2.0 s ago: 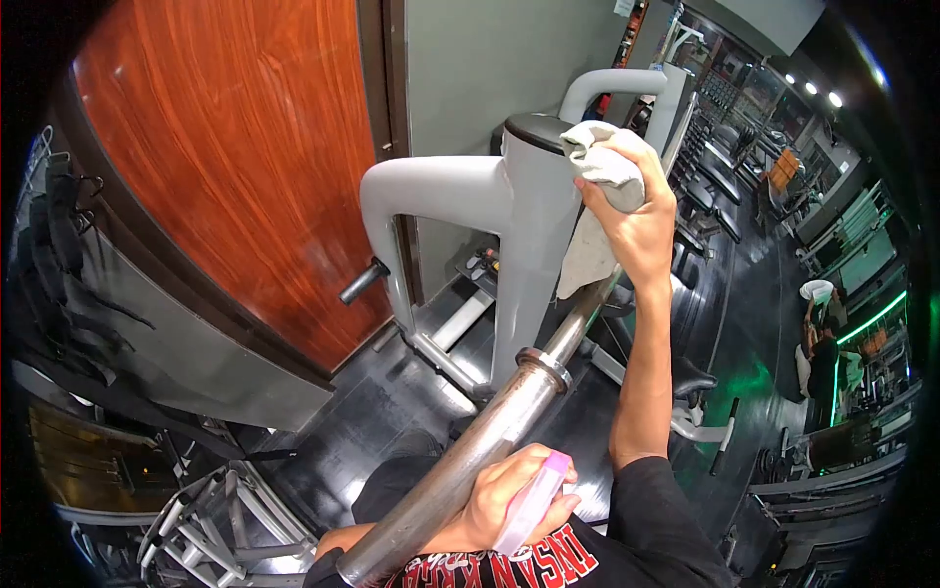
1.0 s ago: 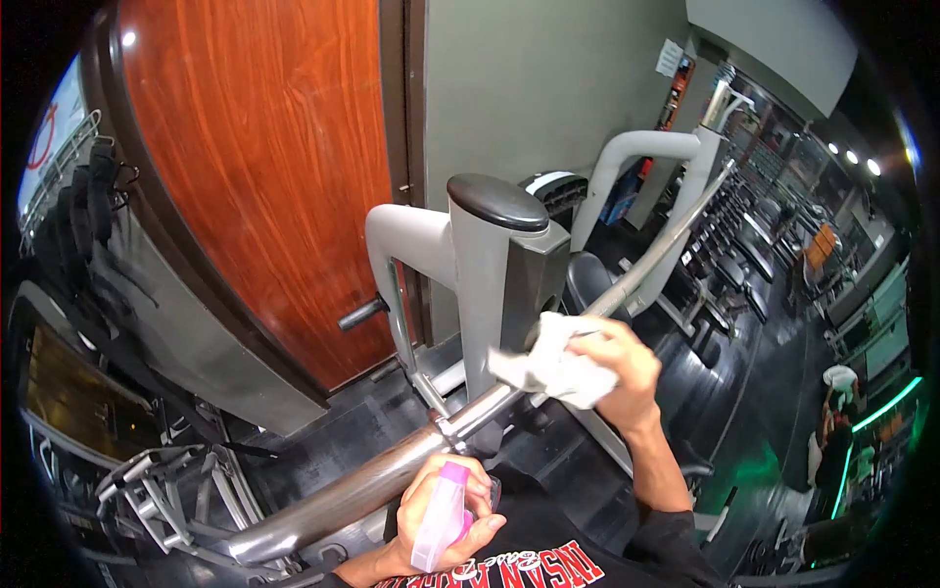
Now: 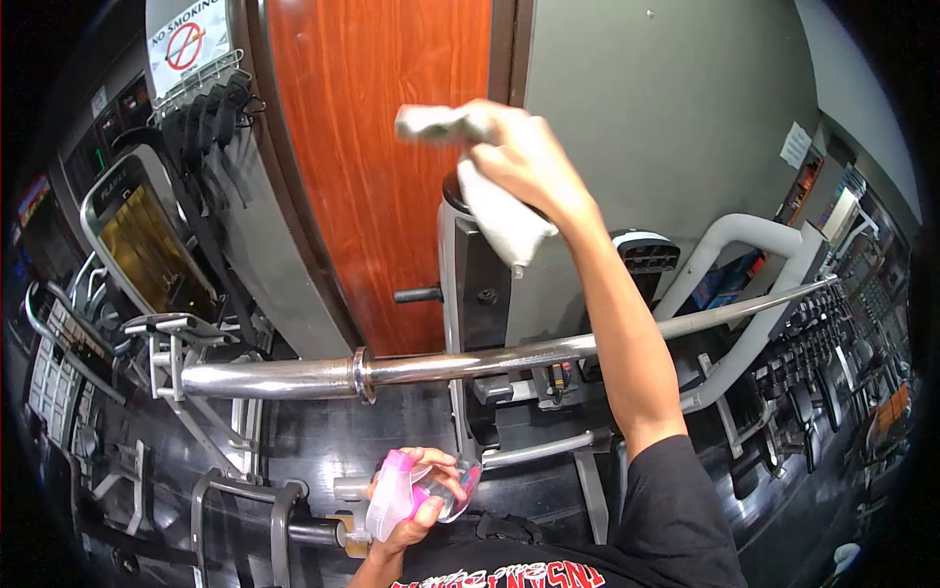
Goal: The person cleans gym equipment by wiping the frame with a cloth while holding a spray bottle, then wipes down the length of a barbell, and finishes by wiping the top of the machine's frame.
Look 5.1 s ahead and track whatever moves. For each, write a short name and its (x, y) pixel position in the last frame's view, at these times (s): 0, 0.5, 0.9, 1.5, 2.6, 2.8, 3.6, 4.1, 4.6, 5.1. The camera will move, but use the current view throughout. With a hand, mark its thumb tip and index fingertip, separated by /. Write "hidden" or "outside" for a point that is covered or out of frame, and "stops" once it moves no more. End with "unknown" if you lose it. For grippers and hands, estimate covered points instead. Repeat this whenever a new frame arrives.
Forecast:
light gray cleaning cloth: (485, 184) (462, 308) (547, 318) (456, 381) (386, 377) (378, 360) (394, 442) (381, 353) (384, 371) (390, 411)
clear spray bottle with pink nozzle: (417, 494) (425, 501) (418, 529) (406, 539) (389, 529) (385, 528) (385, 530) (391, 540) (390, 540) (391, 549)
left hand: (438, 500)/(413, 442) (448, 506)/(428, 460) (440, 533)/(417, 491) (427, 547)/(409, 501) (407, 536)/(393, 495) (404, 534)/(388, 495) (397, 535)/(374, 496) (404, 546)/(380, 510) (409, 546)/(386, 508) (414, 554)/(393, 518)
right hand: (483, 145)/(465, 129) (499, 334)/(470, 315) (576, 306)/(569, 289) (490, 380)/(463, 346) (419, 359)/(408, 332) (416, 335)/(394, 302) (431, 453)/(399, 431) (409, 378)/(381, 327) (411, 383)/(395, 347) (417, 426)/(388, 404)

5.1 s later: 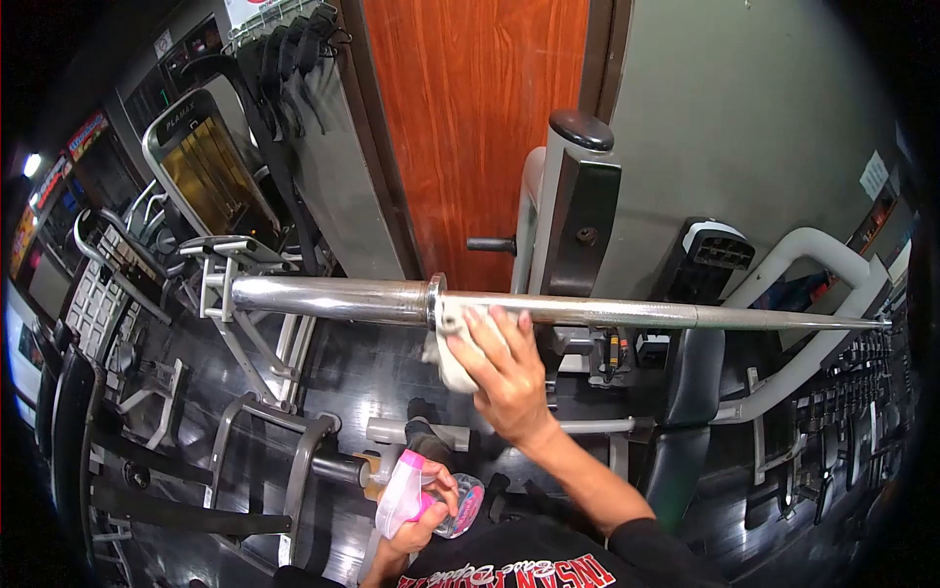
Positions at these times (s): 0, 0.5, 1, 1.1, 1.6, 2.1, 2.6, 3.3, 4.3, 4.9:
light gray cleaning cloth: (457, 347) (478, 322) (456, 407) (465, 395) (446, 287) (519, 293) (616, 231) (651, 260) (552, 291) (464, 302)
clear spray bottle with pink nozzle: (423, 498) (420, 499) (409, 479) (407, 484) (411, 476) (420, 475) (432, 468) (444, 486) (425, 478) (435, 473)
left hand: (446, 508)/(434, 464) (445, 507)/(433, 468) (429, 489)/(416, 445) (428, 492)/(414, 449) (430, 481)/(413, 442) (440, 479)/(423, 441) (456, 473)/(443, 436) (469, 496)/(453, 455) (450, 483)/(434, 446) (466, 480)/(452, 446)
right hand: (481, 369)/(457, 339) (521, 309)/(488, 291) (474, 411)/(458, 378) (468, 430)/(472, 377) (467, 308)/(456, 261) (543, 321)/(528, 277) (629, 275)/(627, 199) (676, 287)/(669, 229) (577, 322)/(564, 257) (493, 320)/(466, 274)

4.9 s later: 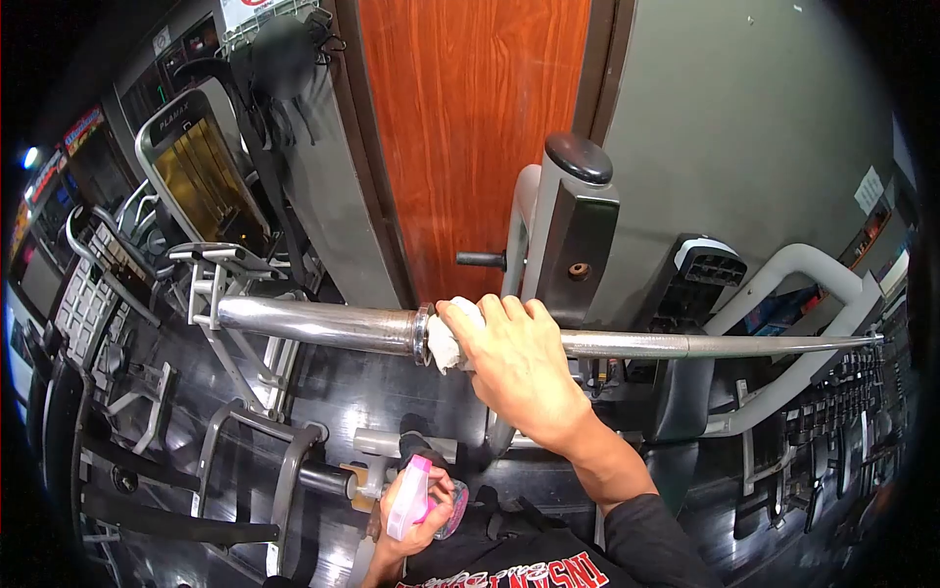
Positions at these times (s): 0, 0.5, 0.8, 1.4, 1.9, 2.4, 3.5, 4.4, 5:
light gray cleaning cloth: (451, 334) (468, 307) (454, 333) (556, 404) (533, 371) (609, 389) (494, 341) (617, 389) (604, 359)
clear spray bottle with pink nozzle: (421, 500) (411, 497) (413, 499) (422, 508) (429, 511) (420, 509) (401, 510) (418, 493) (452, 499)
left hand: (452, 507)/(438, 473) (439, 504)/(425, 468) (438, 503)/(424, 468) (451, 514)/(433, 480) (457, 515)/(443, 485) (446, 513)/(435, 479) (433, 516)/(420, 484) (448, 504)/(437, 468) (476, 507)/(473, 476)
right hand: (480, 352)/(454, 305) (502, 351)/(470, 283) (484, 357)/(468, 296) (538, 424)/(565, 394) (540, 380)/(538, 342) (612, 392)/(616, 364) (525, 364)/(506, 327) (641, 407)/(621, 375) (611, 386)/(594, 361)

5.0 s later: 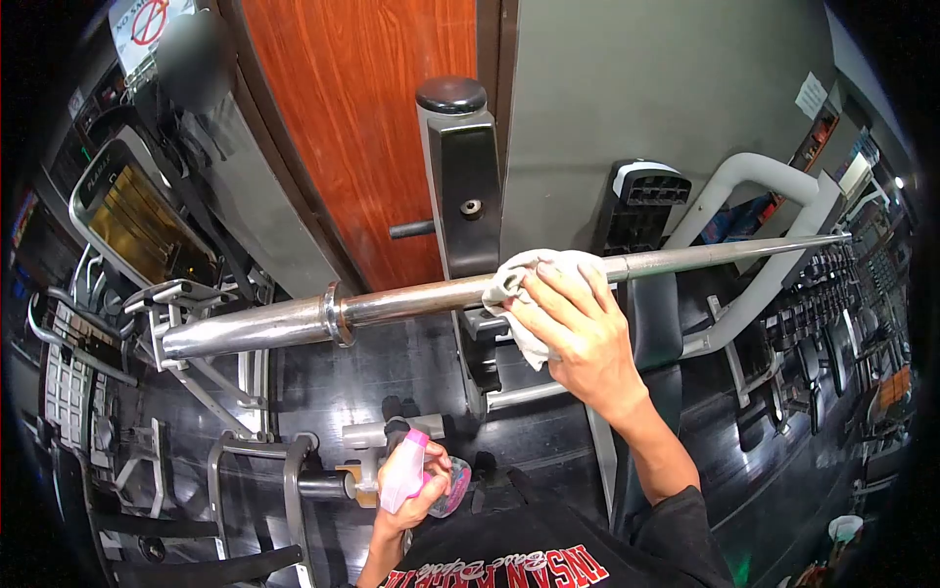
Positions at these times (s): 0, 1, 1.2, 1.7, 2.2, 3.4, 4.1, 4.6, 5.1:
light gray cleaning cloth: (532, 298) (513, 356) (497, 364) (540, 351) (493, 335) (463, 355) (485, 374) (491, 370) (504, 328)
clear spray bottle with pink nozzle: (417, 476) (428, 490) (424, 492) (411, 490) (428, 489) (417, 488) (400, 497) (412, 492) (420, 490)
left hand: (443, 480)/(433, 448) (455, 496)/(449, 465) (452, 497)/(444, 466) (440, 492)/(430, 463) (456, 493)/(447, 463) (446, 489)/(437, 460) (430, 502)/(418, 473) (441, 496)/(433, 468) (452, 492)/(441, 463)
right hand: (548, 326)/(520, 303) (513, 368)/(517, 338) (491, 367)/(505, 329) (508, 386)/(537, 340) (482, 378)/(485, 339) (467, 375)/(471, 335) (494, 383)/(496, 357) (489, 371)/(484, 365) (502, 338)/(509, 312)

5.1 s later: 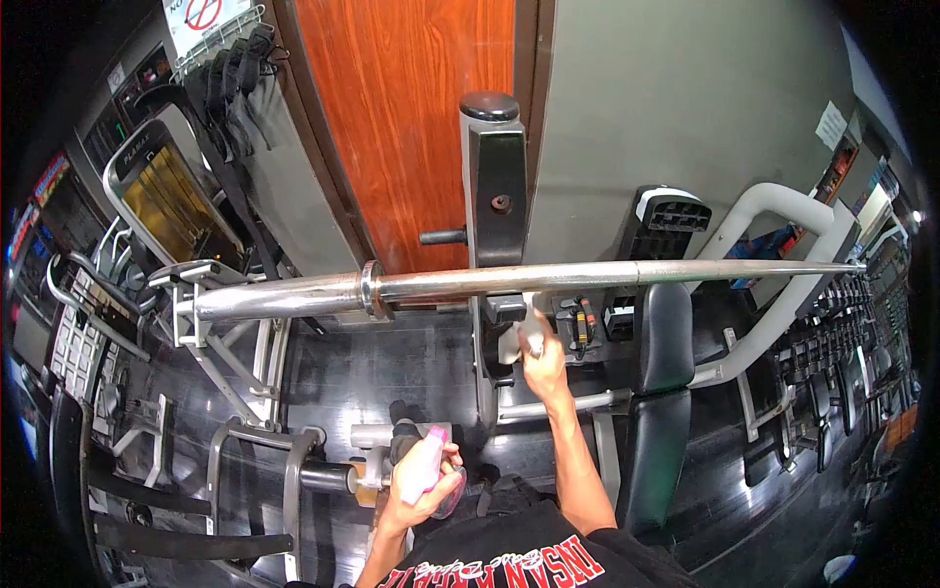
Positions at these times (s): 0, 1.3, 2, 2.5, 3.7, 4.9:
light gray cleaning cloth: (523, 329) (484, 367) (490, 365) (491, 376) (499, 365) (468, 341)
clear spray bottle with pink nozzle: (427, 472) (430, 470) (393, 487) (390, 483) (403, 471) (397, 470)
left hand: (458, 476)/(451, 447) (459, 474)/(452, 445) (414, 484)/(403, 458) (408, 478)/(396, 453) (424, 469)/(416, 444) (420, 468)/(409, 442)
right hand: (520, 338)/(529, 315) (497, 384)/(492, 356) (497, 382)/(500, 355) (499, 383)/(496, 362) (504, 361)/(508, 340) (484, 363)/(484, 333)

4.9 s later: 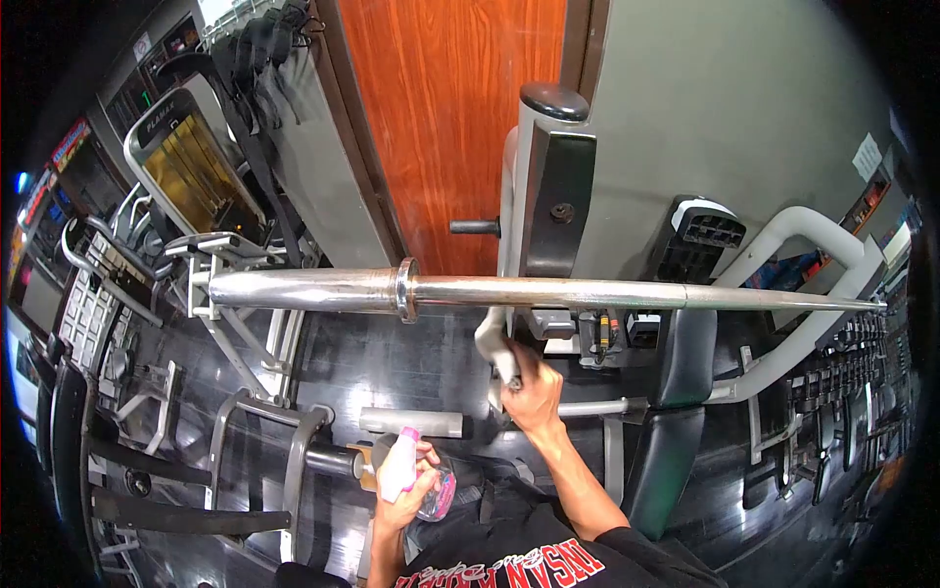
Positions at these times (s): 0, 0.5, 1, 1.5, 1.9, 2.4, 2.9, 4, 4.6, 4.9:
light gray cleaning cloth: (498, 345) (511, 341) (498, 346) (584, 357) (572, 365) (533, 342) (601, 377) (509, 371) (553, 349) (577, 337)
clear spray bottle with pink nozzle: (413, 473) (416, 480) (424, 478) (425, 479) (431, 481) (431, 494) (436, 484) (426, 485) (432, 489) (439, 494)
left hand: (436, 473)/(427, 446) (440, 475)/(432, 450) (450, 476)/(442, 450) (451, 480)/(443, 453) (457, 481)/(449, 455) (456, 492)/(450, 466) (462, 484)/(455, 457) (454, 484)/(447, 458) (460, 490)/(454, 464) (462, 495)/(458, 469)
right hand: (512, 369)/(516, 339) (522, 334)/(507, 319) (524, 338)/(503, 324) (595, 367)/(585, 343) (597, 362)/(579, 333) (520, 391)/(533, 346) (591, 391)/(602, 362) (538, 383)/(521, 364) (560, 377)/(552, 347) (587, 344)/(591, 319)

